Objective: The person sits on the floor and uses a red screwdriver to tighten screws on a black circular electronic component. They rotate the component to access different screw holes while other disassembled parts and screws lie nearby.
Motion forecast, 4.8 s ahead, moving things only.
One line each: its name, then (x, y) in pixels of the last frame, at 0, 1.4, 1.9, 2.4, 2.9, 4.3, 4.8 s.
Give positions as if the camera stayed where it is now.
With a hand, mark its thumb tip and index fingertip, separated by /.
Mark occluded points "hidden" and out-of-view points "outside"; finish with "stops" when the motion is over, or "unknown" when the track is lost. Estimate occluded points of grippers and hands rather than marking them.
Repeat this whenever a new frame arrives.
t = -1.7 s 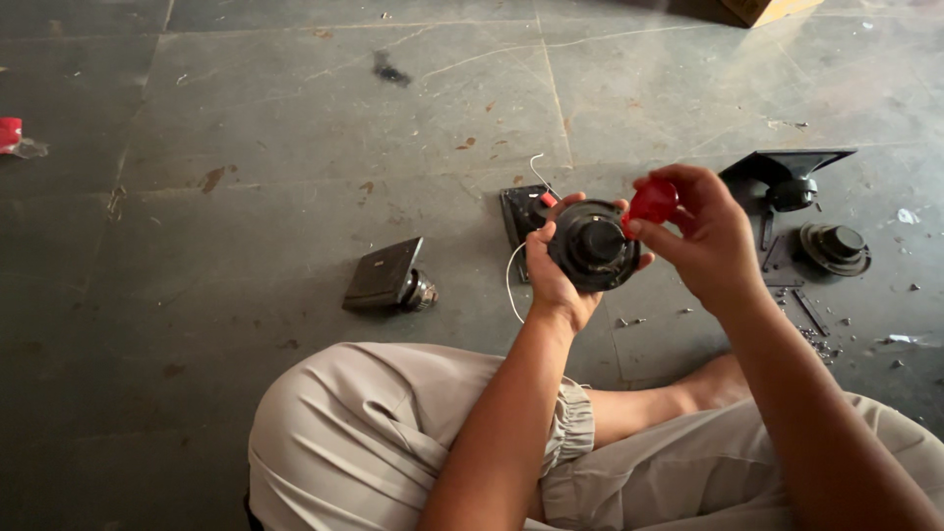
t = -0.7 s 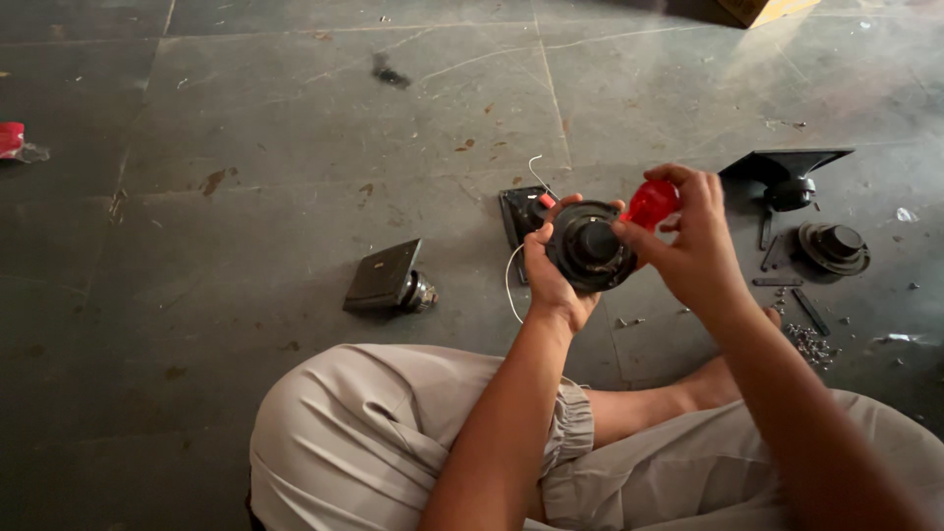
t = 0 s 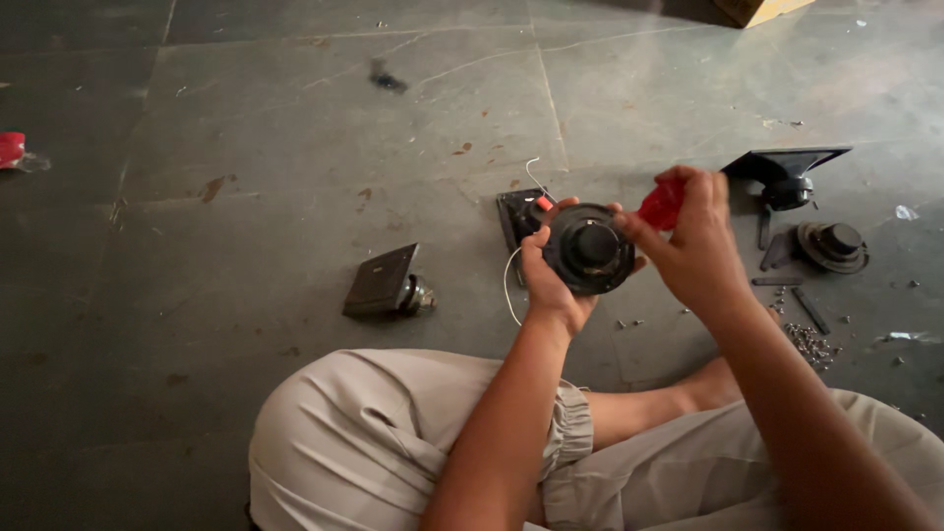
red-handled screwdriver: (661, 208) (646, 205) (649, 203) (649, 206) (662, 205) (648, 226) (651, 205)
right hand: (626, 217)/(668, 176) (624, 225)/(651, 174) (625, 223)/(651, 178) (623, 221)/(646, 179) (649, 216)/(670, 177) (632, 233)/(644, 196) (644, 217)/(659, 173)

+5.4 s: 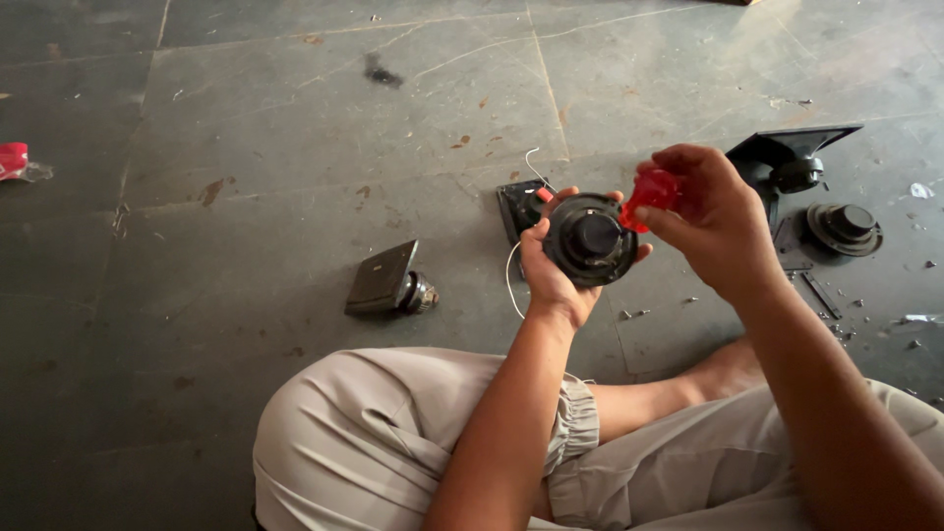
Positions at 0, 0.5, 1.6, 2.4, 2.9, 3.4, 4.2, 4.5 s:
black round speaker driver: (592, 239) (590, 239) (578, 233) (580, 234) (584, 235) (580, 234) (625, 282) (638, 272)
red-handled screwdriver: (651, 196) (670, 198) (659, 211) (644, 214) (663, 209) (651, 217) (805, 164) (830, 152)
left hand: (544, 217)/(574, 191) (542, 216)/(574, 192) (530, 214)/(558, 181) (530, 215)/(562, 184) (534, 218)/(564, 190) (529, 215)/(561, 184) (639, 294)/(648, 258) (638, 290)/(654, 247)
right hand: (640, 212)/(657, 160) (631, 206)/(687, 161) (649, 237)/(657, 183) (620, 241)/(643, 180) (644, 209)/(671, 186) (658, 241)/(642, 192) (779, 189)/(824, 126) (814, 172)/(877, 104)

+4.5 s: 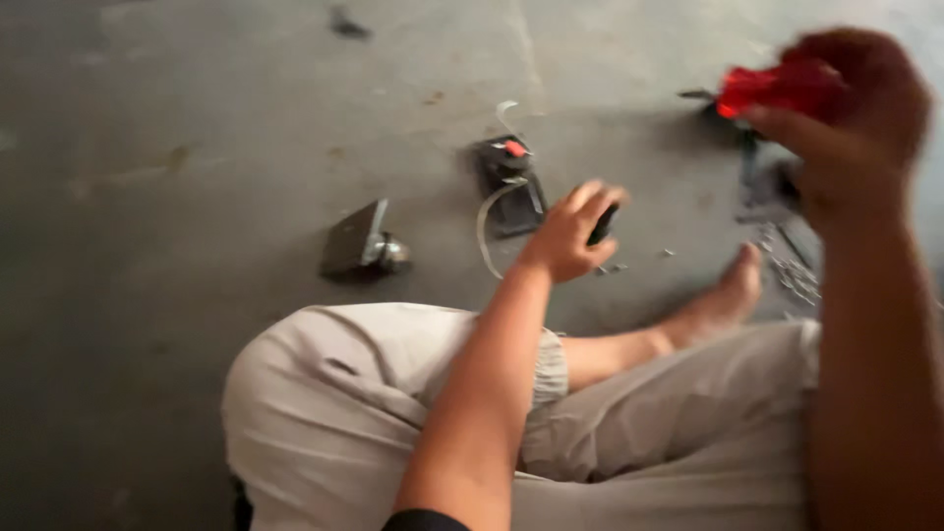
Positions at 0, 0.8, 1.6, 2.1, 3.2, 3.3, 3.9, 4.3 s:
black round speaker driver: (602, 226) (535, 191) (526, 166) (520, 163) (546, 162) (548, 164) (553, 170) (556, 175)
red-handled screwdriver: (776, 91) (657, 131) (606, 167) (597, 168) (605, 178) (603, 183) (610, 192) (601, 193)
left hand: (603, 244)/(617, 200) (481, 168)/(508, 140) (491, 176)/(503, 110) (488, 169)/(488, 110) (525, 168)/(531, 106) (524, 164)/(533, 107) (530, 161)/(548, 114) (535, 162)/(552, 120)
right hand: (760, 113)/(821, 38) (665, 145)/(680, 105) (600, 172)/(619, 137) (589, 173)/(604, 142) (593, 199)/(603, 171) (592, 202)/(599, 175) (592, 218)/(587, 157) (586, 208)/(600, 184)

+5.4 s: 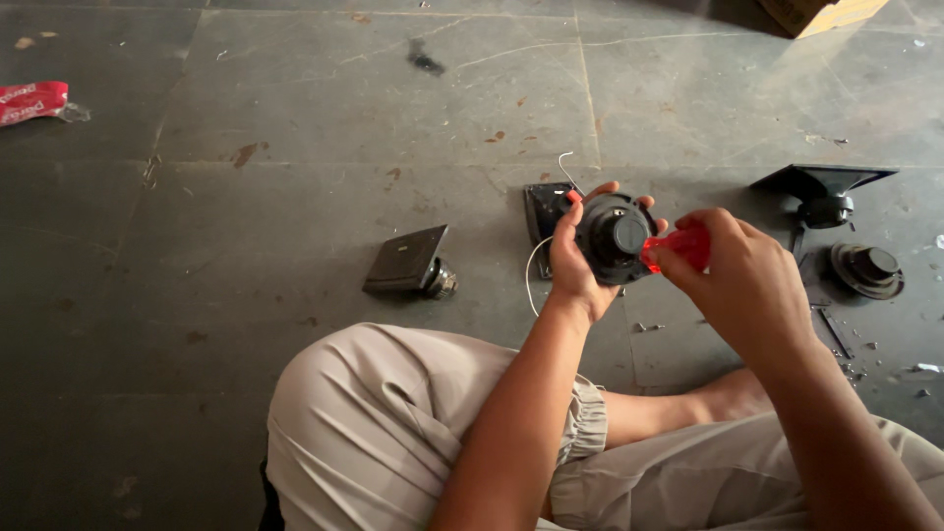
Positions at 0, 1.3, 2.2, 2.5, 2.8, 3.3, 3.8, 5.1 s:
red-handled screwdriver: (677, 248) (665, 242) (662, 252) (661, 245) (659, 250) (669, 242) (650, 243) (675, 237)
left hand: (575, 202)/(614, 187) (574, 209)/(612, 187) (576, 212)/(613, 190) (572, 210)/(610, 189) (573, 212)/(612, 189) (575, 210)/(610, 191) (570, 213)/(608, 189) (565, 204)/(593, 176)
right hand: (656, 252)/(689, 226) (650, 258)/(669, 197) (635, 265)/(669, 202) (643, 271)/(653, 221) (640, 266)/(659, 221) (650, 255)/(693, 216) (635, 265)/(644, 209) (665, 237)/(674, 215)

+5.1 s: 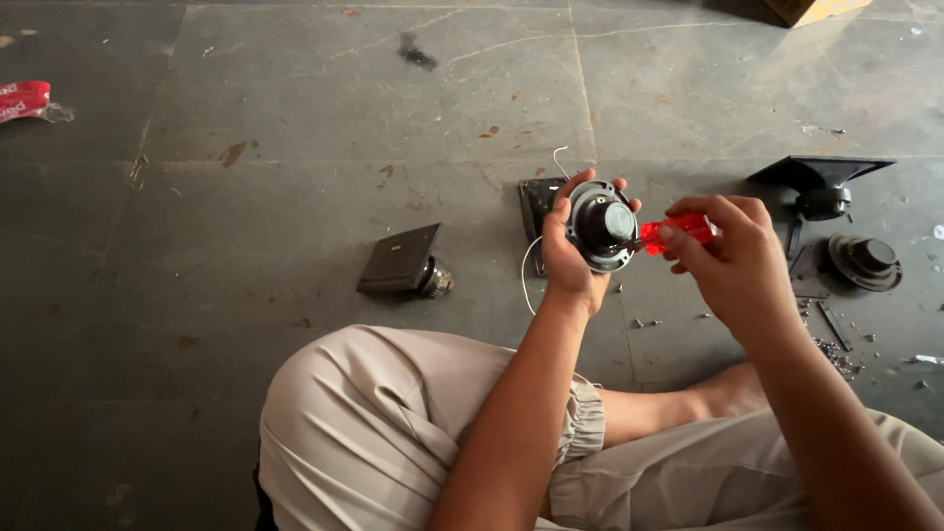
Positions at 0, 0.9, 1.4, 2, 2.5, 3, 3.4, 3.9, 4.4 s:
red-handled screwdriver: (676, 232) (673, 240) (654, 232) (662, 228) (669, 230) (657, 228) stops
left hand: (563, 199)/(591, 171) (562, 201)/(601, 177) (566, 201)/(605, 176) stops
right hand: (666, 231)/(674, 209) (646, 246)/(681, 207) (634, 258)/(659, 199) (636, 248)/(668, 183) (642, 240)/(664, 195) (654, 254)/(666, 193) (643, 241)/(680, 197) (651, 239)/(667, 183) (638, 239)/(658, 197)

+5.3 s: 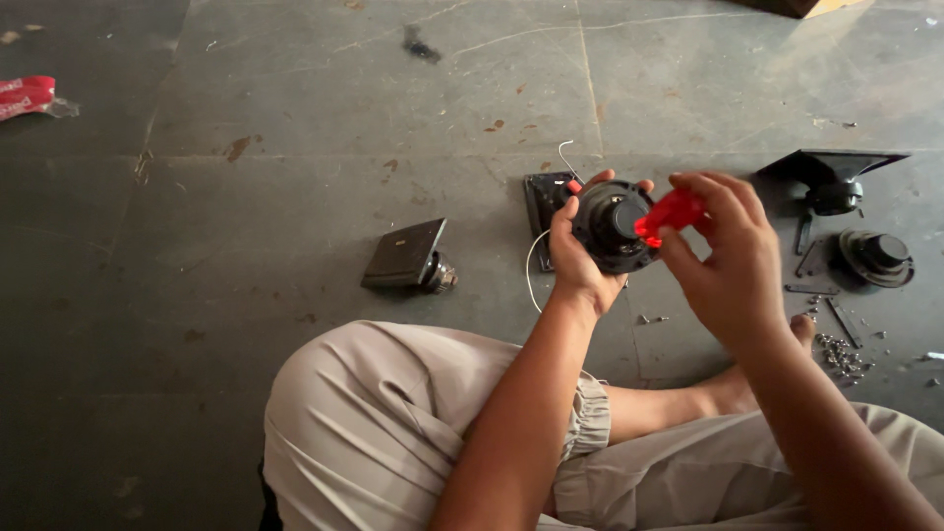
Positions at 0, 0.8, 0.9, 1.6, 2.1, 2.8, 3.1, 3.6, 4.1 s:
red-handled screwdriver: (670, 215) (670, 220) (670, 220) (681, 222) (669, 221) (685, 220) (687, 221) (678, 220) (675, 239)
right hand: (666, 231)/(681, 181) (668, 235)/(671, 182) (651, 231)/(670, 189) (663, 224)/(682, 190) (649, 242)/(670, 188) (694, 236)/(682, 188) (697, 237)/(685, 190) (679, 234)/(675, 185) (682, 254)/(665, 218)

